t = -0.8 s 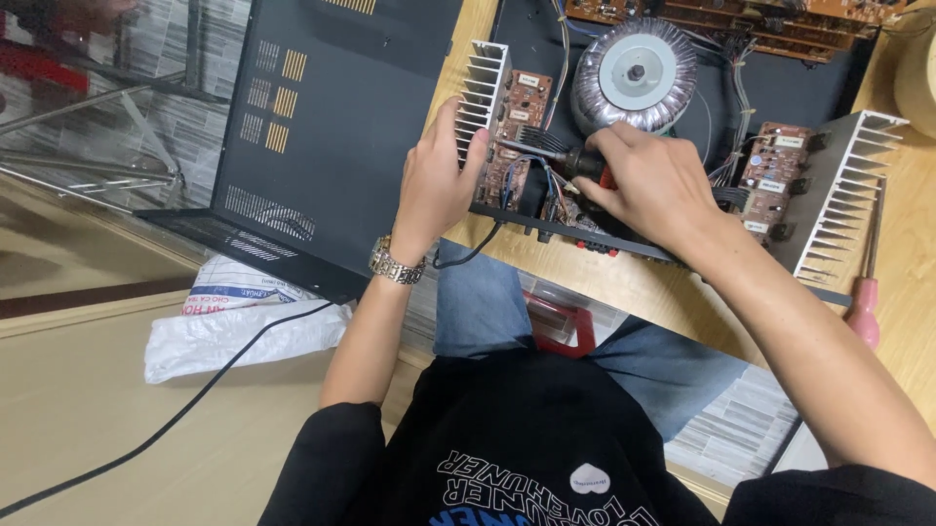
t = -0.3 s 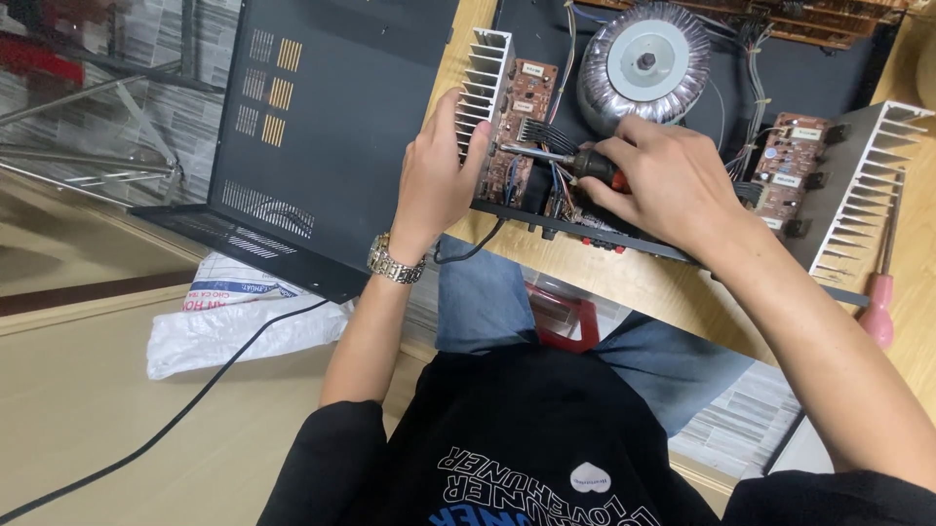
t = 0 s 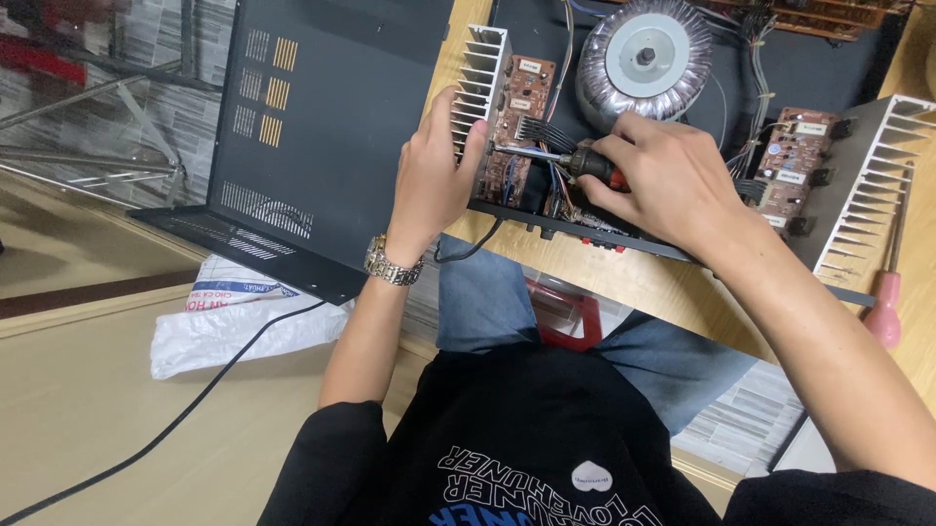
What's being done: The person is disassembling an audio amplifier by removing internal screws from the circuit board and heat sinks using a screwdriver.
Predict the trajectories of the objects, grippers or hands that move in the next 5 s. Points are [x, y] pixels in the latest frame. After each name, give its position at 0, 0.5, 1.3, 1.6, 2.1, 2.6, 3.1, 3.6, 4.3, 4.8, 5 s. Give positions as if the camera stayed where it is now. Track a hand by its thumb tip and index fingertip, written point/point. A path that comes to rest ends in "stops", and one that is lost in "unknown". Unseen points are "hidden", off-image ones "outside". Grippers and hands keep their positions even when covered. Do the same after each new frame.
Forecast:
right hand: [587, 176]/[594, 146] [586, 178]/[599, 151] [589, 178]/[608, 161] [586, 180]/[594, 147] [584, 174]/[596, 158] [580, 180]/[602, 164] [580, 172]/[601, 164] [584, 180]/[595, 162] [579, 174]/[604, 159] [572, 177]/[599, 163] [575, 178]/[595, 158]

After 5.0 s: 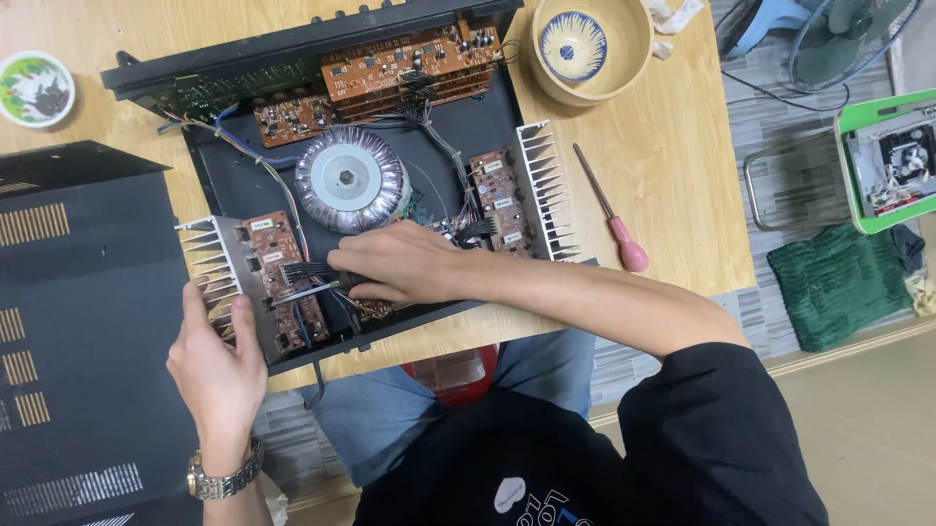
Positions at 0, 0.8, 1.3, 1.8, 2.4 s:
red and black handled screwdriver: [342, 282] [543, 253] [670, 203] [668, 193] [663, 195]
left hand: [235, 301]/[196, 278] [270, 311]/[201, 289] stops
right hand: [352, 291]/[354, 269] [542, 263]/[557, 224] [664, 224]/[693, 201] [663, 215]/[683, 201] [658, 214]/[678, 203]

